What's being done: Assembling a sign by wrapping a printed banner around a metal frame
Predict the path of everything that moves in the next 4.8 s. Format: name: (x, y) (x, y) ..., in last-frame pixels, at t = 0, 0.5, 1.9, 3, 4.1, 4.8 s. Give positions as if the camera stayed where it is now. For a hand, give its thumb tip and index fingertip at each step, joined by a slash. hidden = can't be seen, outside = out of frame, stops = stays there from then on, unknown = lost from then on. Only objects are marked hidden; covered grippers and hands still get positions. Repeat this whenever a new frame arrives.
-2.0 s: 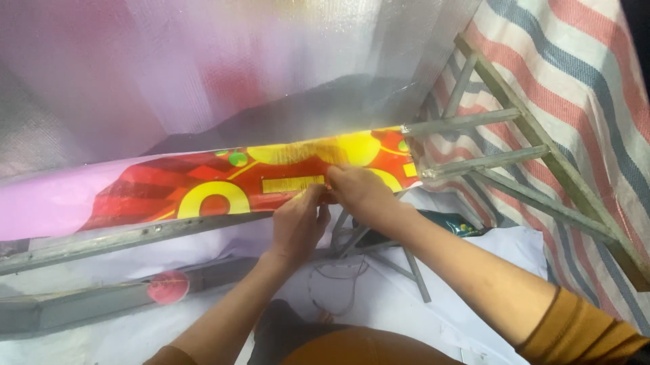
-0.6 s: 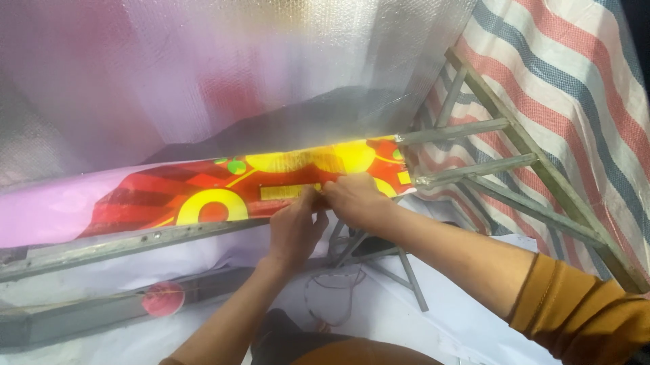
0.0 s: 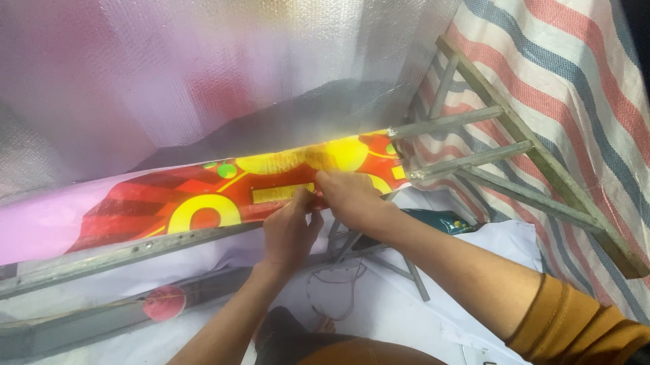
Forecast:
right hand: (326, 204)/(320, 192) (328, 201)/(322, 192) (327, 205)/(336, 210) (330, 206)/(325, 200) stops

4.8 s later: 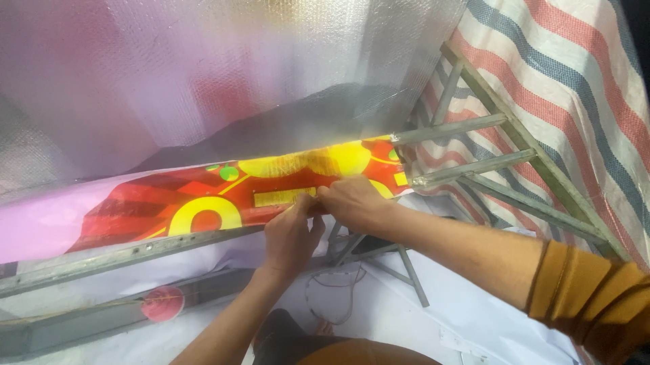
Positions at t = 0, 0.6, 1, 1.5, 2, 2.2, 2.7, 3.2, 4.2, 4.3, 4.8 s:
left hand: (322, 211)/(319, 200) (324, 210)/(320, 202) (322, 210)/(321, 198) (322, 211)/(322, 198) (319, 210)/(324, 199) (316, 213)/(319, 201) (323, 221)/(328, 195) (330, 200)/(323, 200) (322, 208)/(318, 211) (320, 208)/(316, 209) (326, 207)/(317, 208)
right hand: (331, 210)/(326, 203) (323, 202)/(322, 191) (324, 202)/(325, 196) (327, 202)/(324, 197) (330, 205)/(327, 197) (331, 206)/(329, 197) (338, 211)/(334, 200) (352, 200)/(349, 193) (353, 201)/(350, 197) stops

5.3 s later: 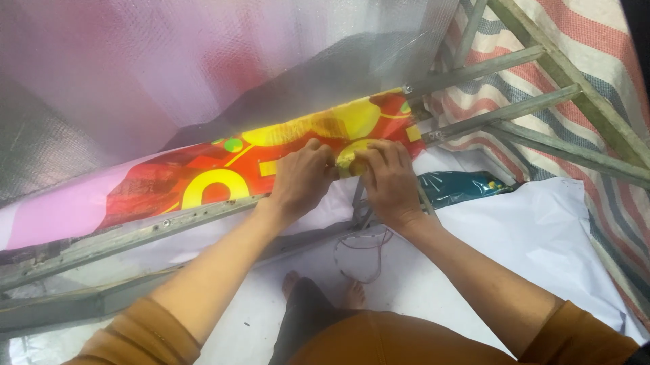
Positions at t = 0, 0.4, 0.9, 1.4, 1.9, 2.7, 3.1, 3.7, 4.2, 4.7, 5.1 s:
pink, red and yellow printed banner: (213, 171) (214, 171) (208, 173) (196, 181) (171, 182) (115, 195) (115, 195) (115, 195) (115, 195) (115, 195) (94, 198)
left hand: (337, 171)/(333, 168) (335, 170)/(331, 166) (329, 174)/(328, 164) (249, 217)/(253, 203) (161, 251)/(170, 238) outside outside outside outside outside outside
right hand: (364, 166)/(359, 161) (363, 167)/(358, 161) (330, 164)/(322, 143) (315, 195)/(300, 163) (246, 195)/(235, 182) outside outside outside outside outside outside

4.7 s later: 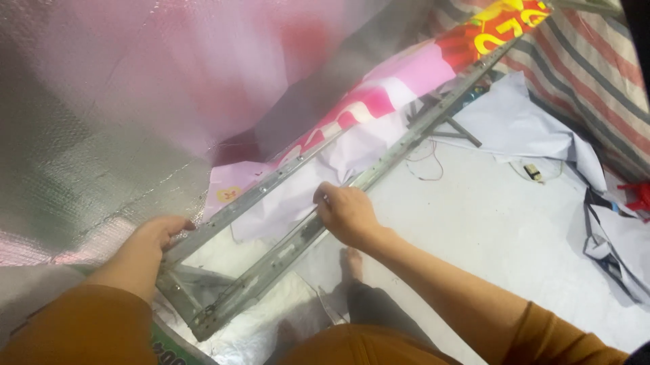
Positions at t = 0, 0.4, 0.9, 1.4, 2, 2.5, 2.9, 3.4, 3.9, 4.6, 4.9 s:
pink, red and yellow printed banner: (361, 109) (352, 113) (334, 97) (362, 123) (351, 152) (350, 157) (357, 157) stops
left hand: (196, 228)/(183, 230) (157, 209)/(156, 211) (62, 117)/(58, 114) (99, 202)/(103, 192) (156, 238)/(128, 225) (161, 248)/(123, 240) (171, 273)/(119, 262) (167, 268)/(134, 255) (200, 302)/(148, 296) (194, 325)/(145, 298) (214, 359)/(202, 303)
right hand: (322, 201)/(321, 201) (326, 205)/(320, 205) (333, 204)/(324, 211) (340, 186)/(330, 187) (391, 193)/(364, 219) (305, 250)/(333, 258) (296, 258)/(318, 262) (276, 287)/(272, 269) (276, 328)/(229, 314) (261, 316)/(234, 305) (245, 302)/(240, 298)

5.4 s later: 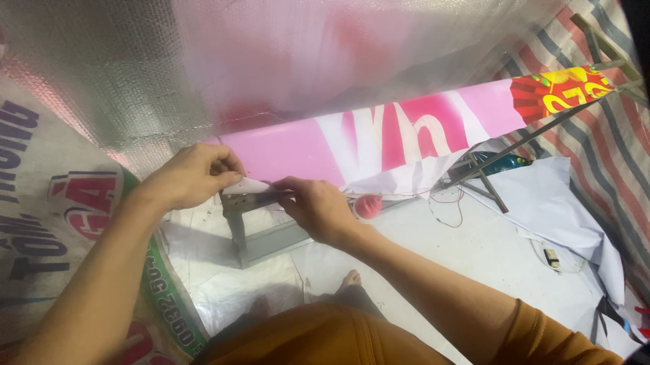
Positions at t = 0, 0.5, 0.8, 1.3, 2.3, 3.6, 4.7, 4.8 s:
left hand: (238, 179)/(243, 174) (231, 158)/(233, 162) (230, 160)/(233, 164) (228, 165)/(231, 167) (237, 214)/(234, 210) (238, 197)/(215, 200) (238, 203)/(210, 195) (239, 204)/(203, 175)
right hand: (285, 199)/(275, 185) (326, 194)/(321, 172) (330, 198)/(318, 173) (318, 199)/(305, 174) (307, 210)/(289, 190) (275, 221)/(246, 208) (280, 191)/(260, 177) (277, 190)/(259, 175)

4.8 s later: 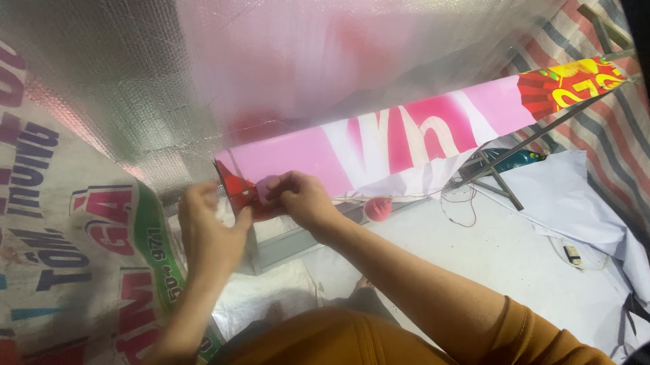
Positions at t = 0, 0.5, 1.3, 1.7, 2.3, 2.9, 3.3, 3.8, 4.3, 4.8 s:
left hand: (248, 214)/(213, 187) (280, 216)/(267, 197) (284, 202)/(268, 197) (276, 201)/(266, 198) (260, 195)/(259, 193) (246, 219)/(225, 209) (247, 219)/(228, 216) (242, 216)/(230, 216) (241, 217)/(234, 214) (246, 211)/(237, 210)
right hand: (285, 198)/(267, 184) (280, 196)/(265, 184) (275, 195)/(260, 184) (268, 192)/(261, 183) (257, 193)/(257, 188) (256, 197)/(255, 192) (259, 198)/(258, 191) (262, 195)/(260, 188) (253, 204)/(252, 193) (250, 213)/(251, 202)

